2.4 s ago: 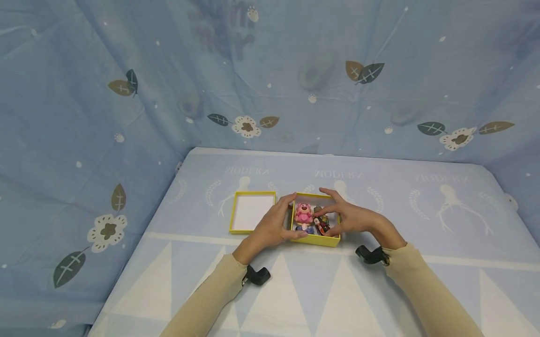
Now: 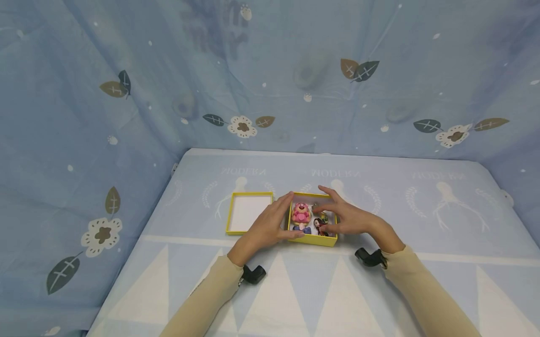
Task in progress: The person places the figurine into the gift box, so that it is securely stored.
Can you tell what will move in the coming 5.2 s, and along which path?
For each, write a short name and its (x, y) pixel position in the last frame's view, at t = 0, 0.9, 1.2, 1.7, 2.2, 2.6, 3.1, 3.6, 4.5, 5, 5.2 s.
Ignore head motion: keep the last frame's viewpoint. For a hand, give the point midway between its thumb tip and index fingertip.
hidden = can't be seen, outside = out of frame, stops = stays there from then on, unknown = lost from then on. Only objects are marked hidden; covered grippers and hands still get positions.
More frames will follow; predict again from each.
yellow box lid: (250, 213) (250, 213) (250, 213) (251, 213) (250, 213) (249, 213) (247, 210) (251, 204) (288, 188) (298, 183) (300, 181)
left hand: (296, 213) (242, 204) (238, 208) (236, 213) unknown
right hand: (314, 222) (288, 213) (267, 218) (262, 225) (261, 227) (265, 225) (266, 220) (272, 213) (308, 200) (319, 192) (320, 191)

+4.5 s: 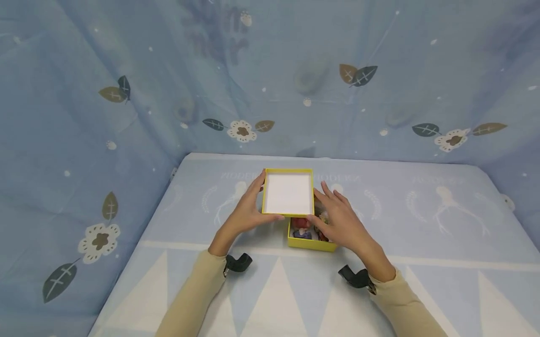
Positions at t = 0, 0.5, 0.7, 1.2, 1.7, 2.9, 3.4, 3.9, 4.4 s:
yellow box lid: (288, 193) (298, 188) (300, 185) (304, 181) (307, 176) (311, 178) (311, 182) stops
left hand: (271, 194) (281, 192) (282, 192) (283, 190) (284, 191) (284, 195) stops
right hand: (308, 204) (319, 197) (321, 195) (324, 190) (330, 187) (337, 187) (338, 188) (338, 192) (337, 195)

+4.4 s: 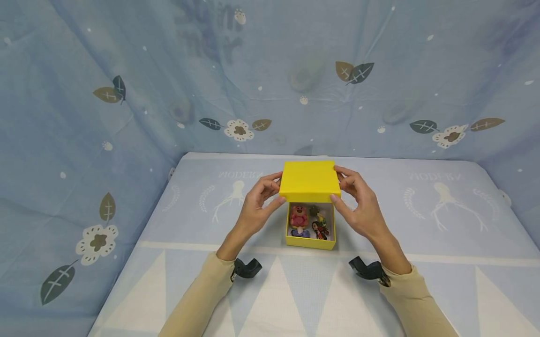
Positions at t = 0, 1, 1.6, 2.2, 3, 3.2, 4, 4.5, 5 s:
yellow box lid: (310, 181) (309, 183) (309, 184) (313, 191) (312, 203) (312, 204) (313, 209) stops
left hand: (280, 195) (284, 199) (286, 202) (290, 209) (290, 221) (291, 222) (293, 225) stops
right hand: (334, 194) (330, 194) (327, 195) (331, 205) (328, 219) (328, 219) (327, 224) stops

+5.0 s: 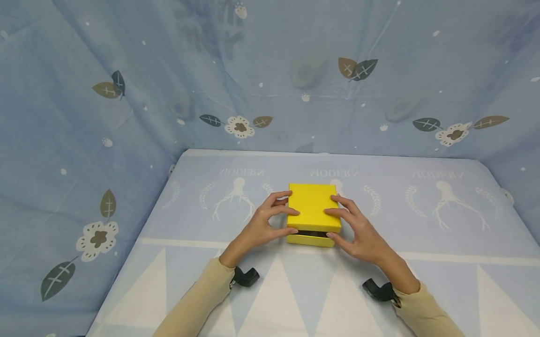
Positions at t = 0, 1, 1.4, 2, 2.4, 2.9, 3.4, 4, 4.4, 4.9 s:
right hand: (325, 225) (325, 231) (325, 233) (324, 234) (324, 235) (324, 236) (323, 232) stops

